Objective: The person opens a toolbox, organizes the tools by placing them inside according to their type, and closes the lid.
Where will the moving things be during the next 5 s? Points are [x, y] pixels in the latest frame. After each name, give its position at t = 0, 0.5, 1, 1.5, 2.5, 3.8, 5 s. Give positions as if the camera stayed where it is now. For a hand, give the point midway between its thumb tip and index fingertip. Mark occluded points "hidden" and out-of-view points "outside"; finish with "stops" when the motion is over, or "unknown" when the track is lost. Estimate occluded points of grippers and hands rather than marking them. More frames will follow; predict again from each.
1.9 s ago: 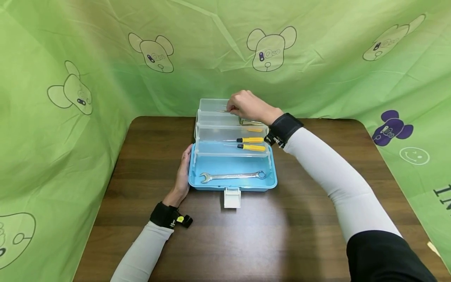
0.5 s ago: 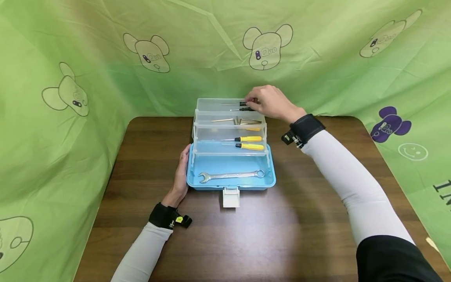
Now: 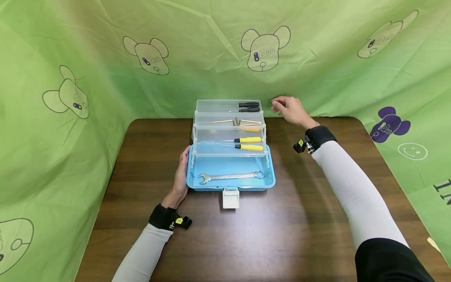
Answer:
right hand: [277, 101] [271, 110] [270, 111] [267, 109] [275, 96] [271, 104] [271, 142]

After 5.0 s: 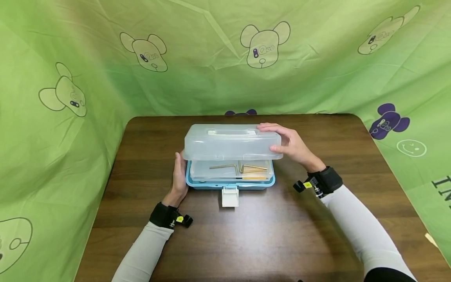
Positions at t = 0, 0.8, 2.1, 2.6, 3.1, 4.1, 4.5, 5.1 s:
right hand: [270, 139] [267, 163] [270, 168] [252, 206] [243, 203] [240, 200] [237, 195] [236, 190]

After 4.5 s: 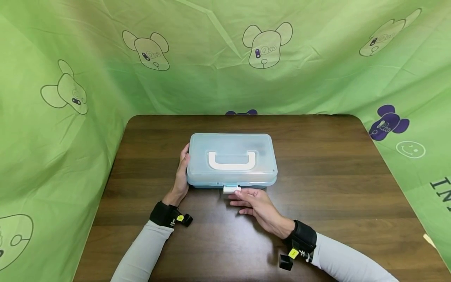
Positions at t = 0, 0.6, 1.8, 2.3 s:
right hand: [238, 195] [237, 190] [238, 184] [239, 185]

